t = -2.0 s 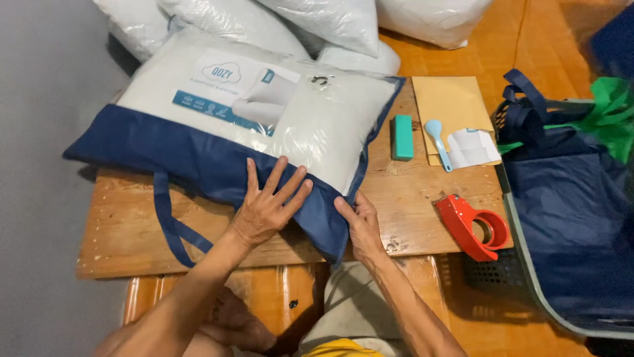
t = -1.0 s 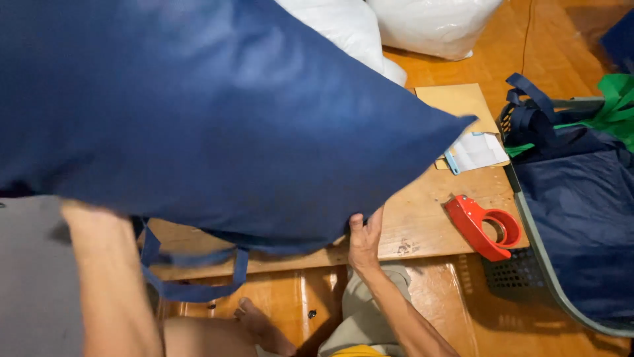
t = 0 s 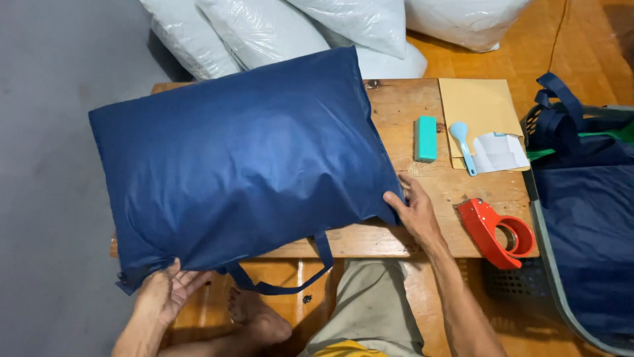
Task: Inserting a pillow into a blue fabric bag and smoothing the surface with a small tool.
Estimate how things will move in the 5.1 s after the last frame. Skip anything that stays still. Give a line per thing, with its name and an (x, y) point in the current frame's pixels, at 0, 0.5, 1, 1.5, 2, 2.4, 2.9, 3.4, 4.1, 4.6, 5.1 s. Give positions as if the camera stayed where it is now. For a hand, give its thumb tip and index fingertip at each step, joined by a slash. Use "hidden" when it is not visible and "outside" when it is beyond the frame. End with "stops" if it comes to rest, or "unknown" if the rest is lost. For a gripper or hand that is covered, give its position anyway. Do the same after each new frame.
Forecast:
pillow in blue fabric bag: (243, 164) (249, 166) (254, 175) (258, 205) (255, 199) (255, 201) (249, 199) (255, 197) (240, 197) (246, 195) (240, 189)
small teal brush: (426, 139) (426, 139) (397, 119) (387, 133) (385, 85) (177, 154) (355, 46) (212, 166) (258, 104) (234, 171) (321, 78)
left hand: (180, 261)/(186, 253) (51, 250)/(6, 264) (166, 207)/(124, 185) (205, 245)/(111, 189) (293, 206)/(259, 161) (316, 236)/(278, 200) (315, 239)/(271, 204) (311, 234)/(277, 204) (311, 231)/(267, 196) (306, 229)/(265, 192) (306, 215)/(261, 179)
right hand: (386, 193)/(397, 173) (405, 173)/(408, 180) (392, 129)/(404, 123) (390, 139)/(395, 135) (381, 95)/(392, 73) (178, 171)/(171, 153) (367, 51)/(378, 37) (240, 185)/(210, 165) (279, 123)/(259, 111) (250, 183)/(243, 155) (325, 100)/(334, 59)

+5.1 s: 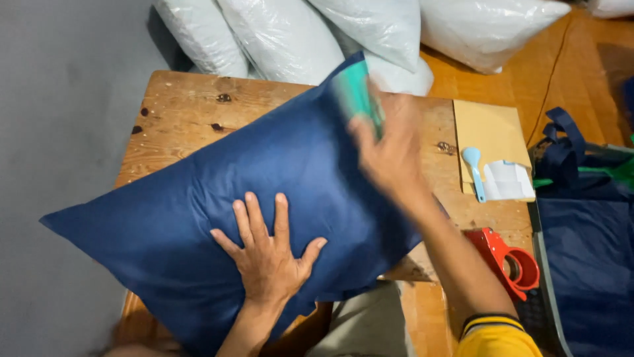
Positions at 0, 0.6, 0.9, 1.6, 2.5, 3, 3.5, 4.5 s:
pillow in blue fabric bag: (253, 203) (260, 199) (259, 199) (267, 202) (266, 201) (267, 204) (265, 202) (272, 209)
small teal brush: (357, 96) (358, 156) (393, 145) (361, 108) (373, 110) (278, 100) (296, 87) (345, 94)
left hand: (325, 239)/(281, 197) (322, 235)/(272, 193) (324, 235)/(275, 192) (291, 209)/(226, 158) (282, 241)/(193, 175) (284, 243)/(189, 178) (285, 242)/(189, 180) (276, 233)/(208, 160)
right hand: (357, 120)/(374, 79) (367, 189)/(364, 156) (395, 156)/(400, 134) (366, 118)/(365, 102) (377, 119)/(378, 103) (286, 120)/(284, 118) (308, 100)/(312, 97) (346, 112)/(357, 80)

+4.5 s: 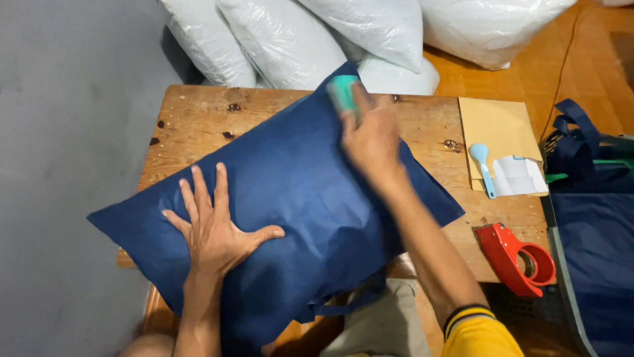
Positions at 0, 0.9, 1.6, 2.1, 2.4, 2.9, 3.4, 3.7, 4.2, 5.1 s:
pillow in blue fabric bag: (279, 208) (277, 210) (286, 193) (280, 202) (281, 193) stops
small teal brush: (346, 96) (405, 151) (280, 221) (392, 139) (271, 200) (374, 117) (352, 156) (408, 135) (360, 138) (362, 196)
left hand: (284, 231)/(218, 164) (174, 227)/(103, 253) (293, 260)/(242, 192) (286, 257)/(230, 188) (285, 259)/(224, 189) (286, 252)/(224, 186) (285, 257)/(220, 186) (286, 258)/(223, 185) (297, 260)/(224, 185) (309, 289)/(244, 195)
right hand: (347, 113)/(357, 82) (409, 168)/(416, 147) (281, 248)/(275, 223) (396, 146)/(395, 136) (269, 240)/(267, 209) (380, 128)/(380, 117) (355, 185)/(350, 155) (412, 144)/(416, 125) (362, 157)/(378, 154) (367, 225)/(376, 202)

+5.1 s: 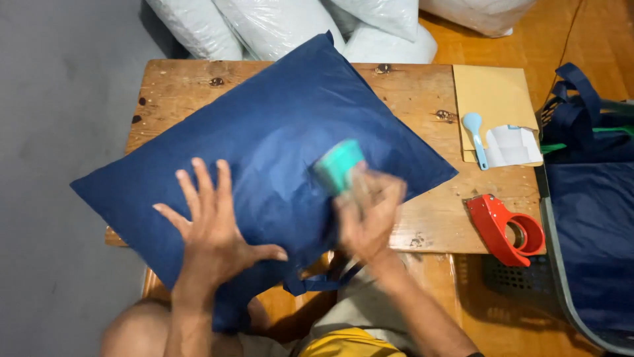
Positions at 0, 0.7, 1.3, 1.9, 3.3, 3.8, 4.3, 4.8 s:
small teal brush: (341, 166) (300, 237) (322, 182) (402, 122) (429, 170) (411, 165) (352, 190) (272, 241)
left hand: (289, 262)/(218, 167) (292, 252)/(236, 170) (291, 252)/(236, 173) (290, 257)/(235, 174) (284, 266)/(236, 196) (267, 252)/(233, 194) (268, 252)/(228, 190) (261, 261)/(223, 189)
right hand: (346, 196)/(354, 171) (306, 255)/(313, 225) (317, 192)/(336, 190) (400, 141)/(416, 110) (420, 192)/(458, 171) (400, 177)/(424, 159) (353, 202)/(366, 187) (280, 250)/(282, 223)

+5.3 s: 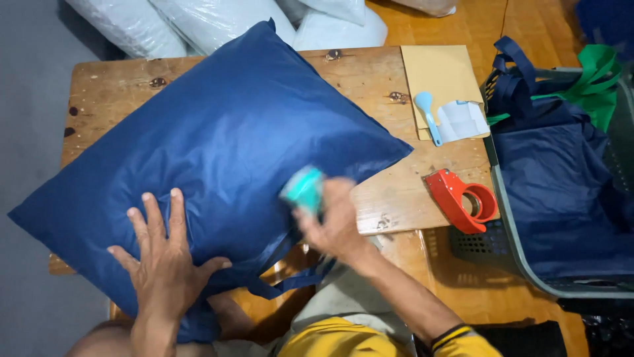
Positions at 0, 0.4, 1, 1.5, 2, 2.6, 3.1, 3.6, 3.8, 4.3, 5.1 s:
pillow in blue fabric bag: (206, 169) (204, 172) (210, 177) (206, 148) (226, 143) (220, 151) (219, 155) (218, 152) (216, 158) (223, 163) (221, 160)
small teal brush: (304, 190) (414, 117) (367, 128) (323, 40) (261, 249) (222, 268) (202, 271) (179, 261) (176, 81) (136, 91) (89, 207)
left hand: (228, 262)/(173, 193) (226, 261)/(171, 196) (100, 249)/(76, 276) (156, 211)/(160, 216) (174, 232)/(162, 226) (181, 247)/(194, 246) (194, 252)/(203, 255) (135, 222)/(131, 226) (150, 228)/(142, 234) (172, 222)/(159, 224) (178, 230)/(168, 227)
right hand: (301, 210)/(310, 205) (402, 126)/(423, 118) (358, 135)/(380, 119) (323, 53)/(337, 32) (272, 260)/(256, 230) (242, 268)/(225, 234) (219, 269)/(190, 243) (190, 267)/(170, 240) (197, 118)/(197, 91) (160, 123)/(160, 97) (100, 204)/(100, 197)

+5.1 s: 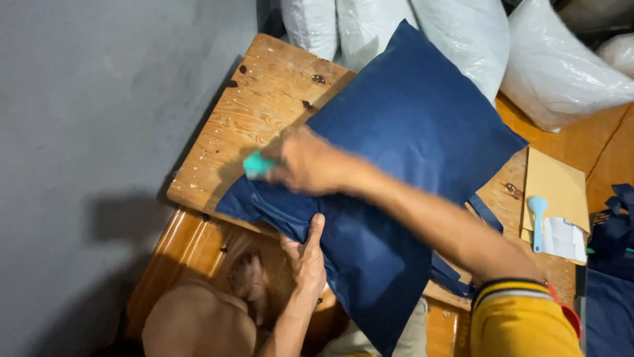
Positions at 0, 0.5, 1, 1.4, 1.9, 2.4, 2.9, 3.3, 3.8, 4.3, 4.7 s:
pillow in blue fabric bag: (381, 178) (386, 178) (381, 179) (383, 176) (384, 169) (411, 139) (396, 137) (391, 136) (392, 140) (393, 138) (388, 140)
small teal brush: (261, 165) (227, 188) (229, 194) (316, 175) (374, 257) (404, 186) (486, 124) (374, 273) (384, 275) (381, 292) (396, 138)
left hand: (318, 219)/(298, 210) (329, 218)/(306, 210) (329, 212)/(304, 210) (320, 219)/(291, 218) (319, 205)/(301, 209) (342, 151)/(316, 158) (337, 217)/(333, 222) (320, 220)/(320, 223) (321, 220)/(323, 226) (324, 218)/(321, 220) (311, 192)/(312, 195)
right hand: (271, 167)/(271, 160) (253, 173)/(247, 166) (261, 190)/(255, 189) (331, 192)/(321, 166) (387, 267)/(379, 241) (405, 209)/(414, 177) (481, 130)/(496, 117) (386, 278)/(373, 260) (389, 281)/(391, 257) (390, 294)/(382, 270) (393, 168)/(403, 136)

